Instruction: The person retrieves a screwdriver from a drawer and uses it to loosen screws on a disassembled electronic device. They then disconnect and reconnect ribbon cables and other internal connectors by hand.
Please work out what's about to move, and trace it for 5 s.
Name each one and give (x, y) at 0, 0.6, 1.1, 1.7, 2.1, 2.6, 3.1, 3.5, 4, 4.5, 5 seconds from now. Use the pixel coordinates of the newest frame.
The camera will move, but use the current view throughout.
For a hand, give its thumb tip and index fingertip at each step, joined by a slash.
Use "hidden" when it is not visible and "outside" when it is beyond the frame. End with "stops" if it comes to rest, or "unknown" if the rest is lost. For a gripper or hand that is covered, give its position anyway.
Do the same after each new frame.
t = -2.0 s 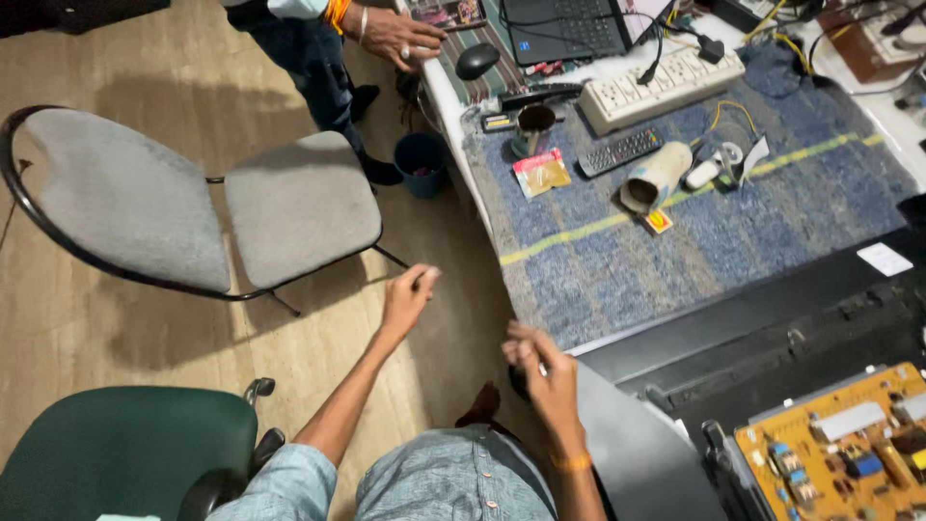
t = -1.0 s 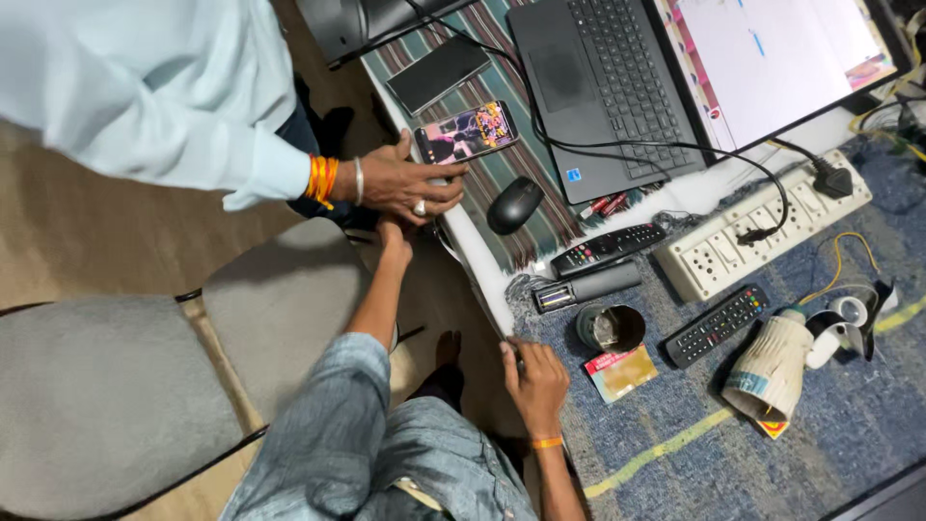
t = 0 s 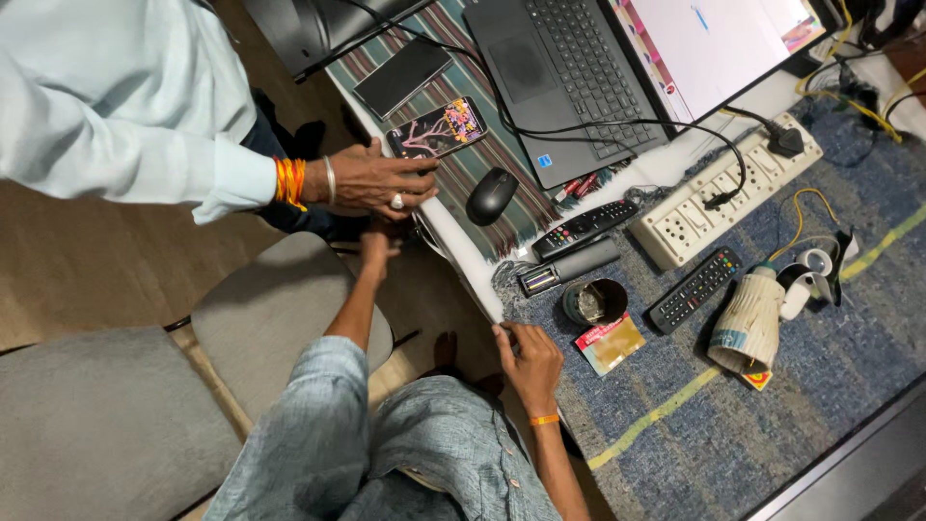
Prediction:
wooden drawer with white front: hidden hidden hidden hidden hidden hidden hidden hidden (252, 92) (217, 96) (184, 92)
left hand: (388, 202)/(399, 207) (418, 312)/(415, 325) (414, 336)/(410, 346) (395, 316)/(394, 329) (303, 198)/(315, 197) outside outside/(285, 7) outside/(283, 8) (184, 40)/(221, 50) (123, 92)/(138, 111) (156, 53)/(135, 33)
right hand: (499, 328)/(505, 327) (500, 323)/(504, 326) (497, 327)/(501, 325) (504, 332)/(507, 329) (496, 327)/(499, 325) (382, 227)/(390, 228) (388, 222)/(396, 223) (389, 218)/(396, 219) (367, 195)/(374, 194) (350, 178)/(359, 179) (373, 210)/(382, 213)

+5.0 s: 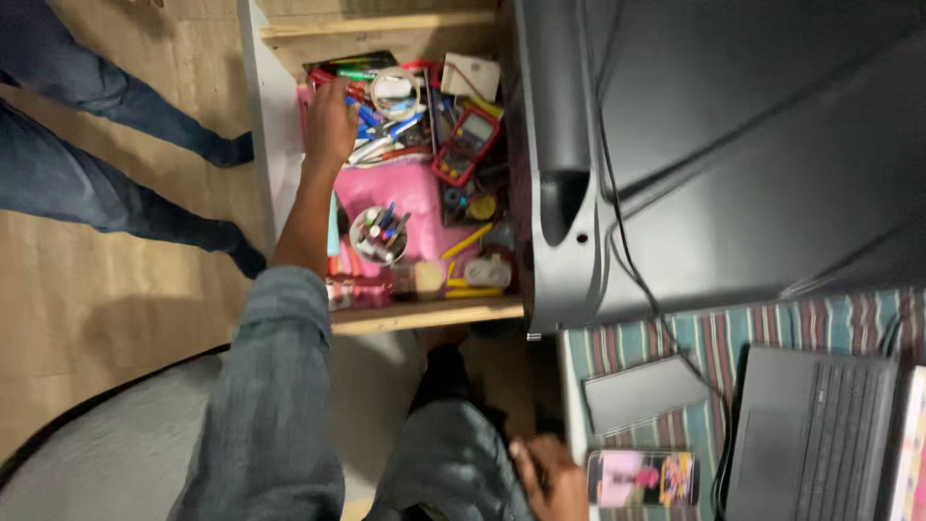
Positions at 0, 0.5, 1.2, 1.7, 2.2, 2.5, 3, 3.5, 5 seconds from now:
red multimeter with yellow probes: (466, 145) (466, 145) (461, 149) (453, 178) (461, 190) (390, 217) outside outside outside
red-handled screwdriver: hidden hidden (426, 131) (408, 153) (385, 180) (369, 200) outside outside outside
left hand: (361, 99)/(349, 67) (334, 93)/(330, 80) (474, 167)/(432, 138) (450, 173)/(438, 182) (447, 147)/(448, 157) (383, 196)/(384, 195) outside outside outside
right hand: (519, 447)/(525, 449) (504, 459)/(504, 455) (527, 462)/(531, 459) (520, 498)/(526, 494) outside outside outside outside outside

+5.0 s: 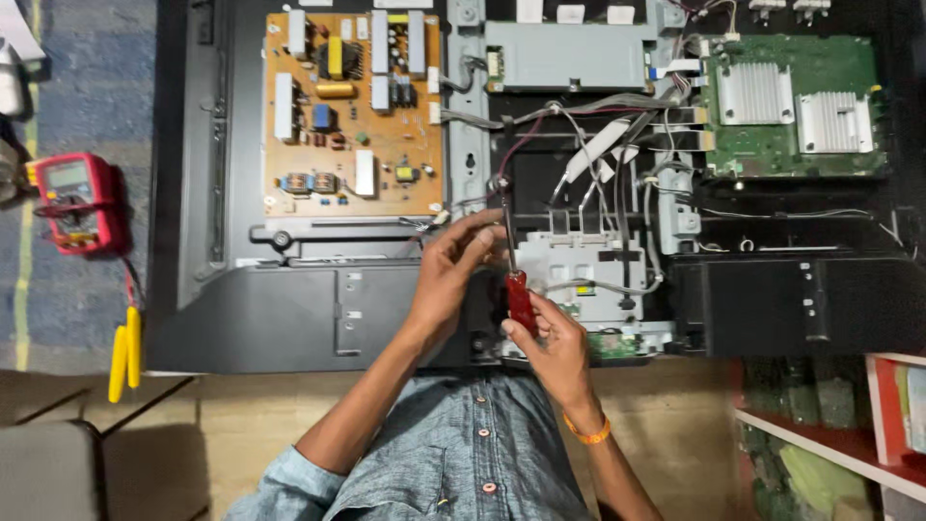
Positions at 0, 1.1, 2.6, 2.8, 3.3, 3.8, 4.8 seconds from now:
red-handled screwdriver: (517, 278) (578, 195) (575, 212) (583, 207) (589, 211) (585, 201) (579, 223)
left hand: (489, 236)/(501, 219) (547, 225)/(550, 204) (556, 237)/(560, 223) (563, 226)/(569, 211) (563, 227)/(563, 208) (553, 222)/(559, 213) (553, 232)/(557, 221)
right hand: (508, 324)/(519, 292) (571, 185)/(590, 151) (568, 233)/(587, 212) (573, 228)/(558, 177) (571, 216)/(576, 181) (567, 205)/(562, 175) (600, 227)/(565, 210)

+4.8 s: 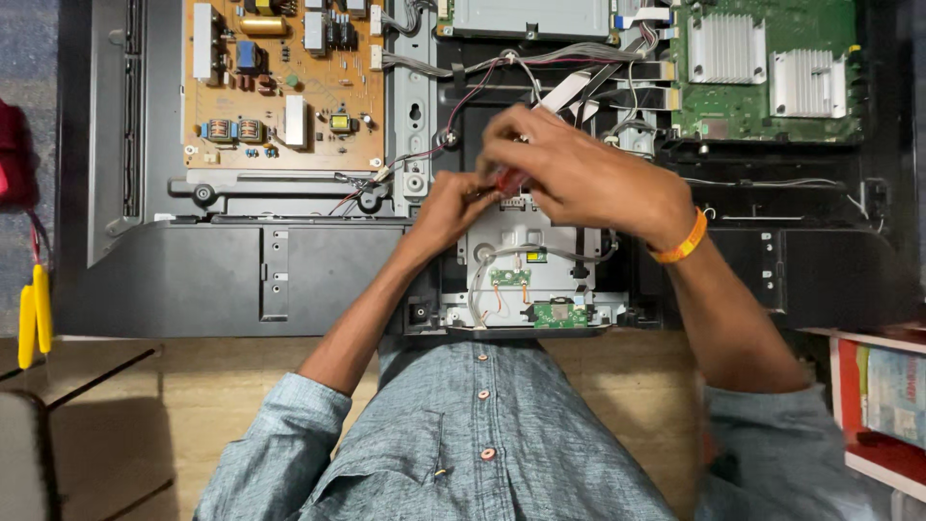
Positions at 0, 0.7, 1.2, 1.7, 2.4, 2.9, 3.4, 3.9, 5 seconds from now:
red-handled screwdriver: (506, 179) (558, 149) (595, 167) (632, 184) (629, 195) (612, 170) (603, 175) (602, 181) (592, 180)
left hand: (500, 197)/(505, 186) (478, 149)/(480, 150) (474, 146)/(477, 184) (418, 132)/(428, 185) (467, 157)/(477, 193) (573, 187)/(583, 164) (570, 200)/(572, 188) (580, 207)/(587, 179) (577, 197)/(567, 187)
right hand: (531, 185)/(489, 164) (565, 154)/(587, 118) (627, 159)/(675, 135) (645, 169)/(687, 143) (628, 187)/(674, 155) (585, 157)/(638, 143) (586, 168)/(610, 145) (597, 191)/(611, 170) (587, 183)/(612, 162)

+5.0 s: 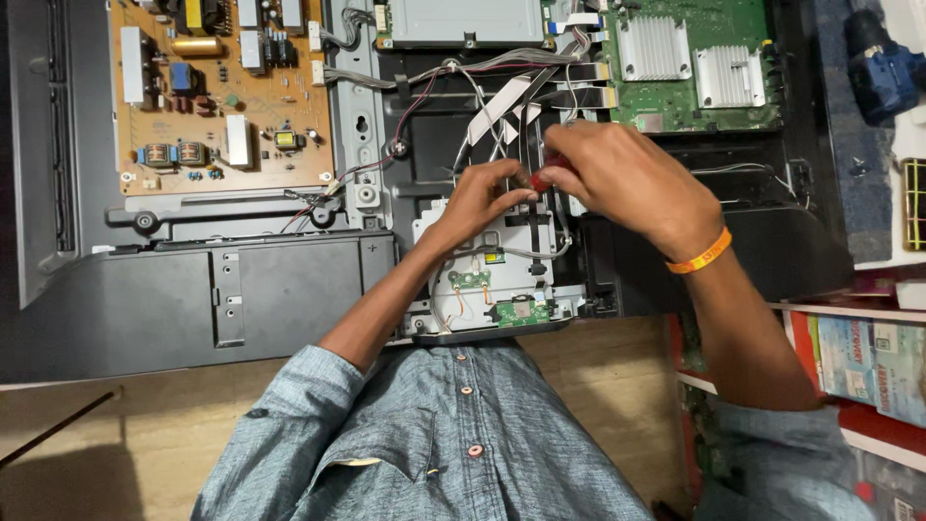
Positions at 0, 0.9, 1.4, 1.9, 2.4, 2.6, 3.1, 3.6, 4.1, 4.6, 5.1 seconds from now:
red-handled screwdriver: (544, 177) (549, 164) (561, 168) (571, 187) (598, 176) (608, 172) (612, 189) (610, 191) (618, 196) (595, 205) (582, 202)
left hand: (534, 195)/(525, 186) (542, 193)/(534, 166) (541, 198)/(536, 181) (540, 202)/(533, 186) (493, 152)/(491, 172) (513, 174)/(504, 188) (507, 193)/(506, 193) (516, 195)/(505, 190) (520, 205)/(509, 192) (479, 150)/(468, 170) (382, 143)/(393, 171)
right hand: (540, 180)/(561, 158) (548, 181)/(558, 140) (536, 173)/(554, 134) (535, 187)/(545, 146) (597, 160)/(647, 116) (621, 152)/(673, 125) (625, 168)/(678, 142) (627, 168)/(677, 145) (635, 173)/(683, 154) (607, 186)/(664, 172) (599, 177)/(658, 163)

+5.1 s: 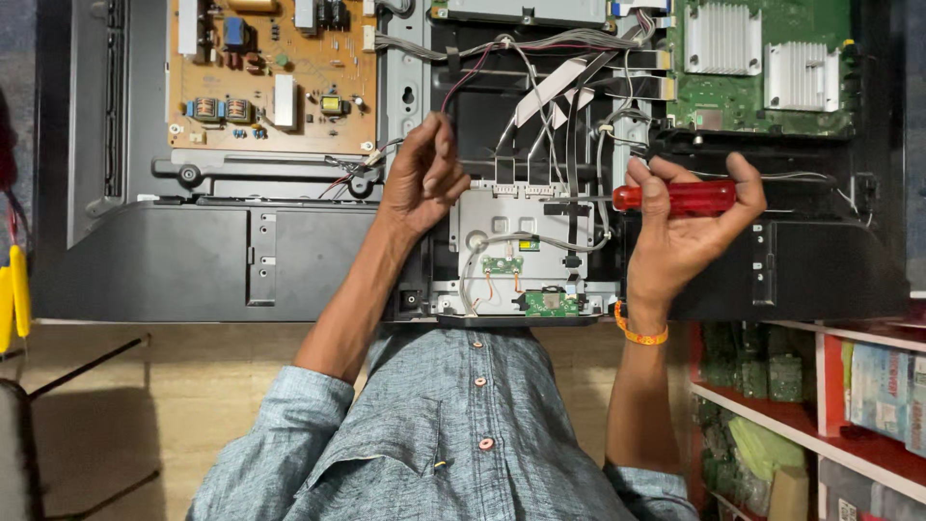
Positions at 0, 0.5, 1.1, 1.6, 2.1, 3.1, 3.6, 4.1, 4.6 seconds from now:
red-handled screwdriver: (631, 198) (614, 169) (584, 172) (521, 201) (483, 225) (479, 216) (466, 217) (462, 213) (481, 212)
left hand: (430, 118)/(438, 148) (382, 129)/(403, 148) (435, 153)/(453, 159) (329, 158)/(358, 160) (363, 161)/(387, 171) (475, 227)/(483, 211) (480, 236)/(473, 225) (474, 226)/(461, 219) (477, 235)/(477, 197)
right hand: (653, 174)/(721, 164) (623, 149)/(674, 148) (620, 160)/(685, 151) (514, 189)/(556, 155) (462, 232)/(493, 200) (493, 220)/(522, 199) (465, 246)/(491, 213) (474, 260)/(449, 193) (461, 237)/(455, 204)

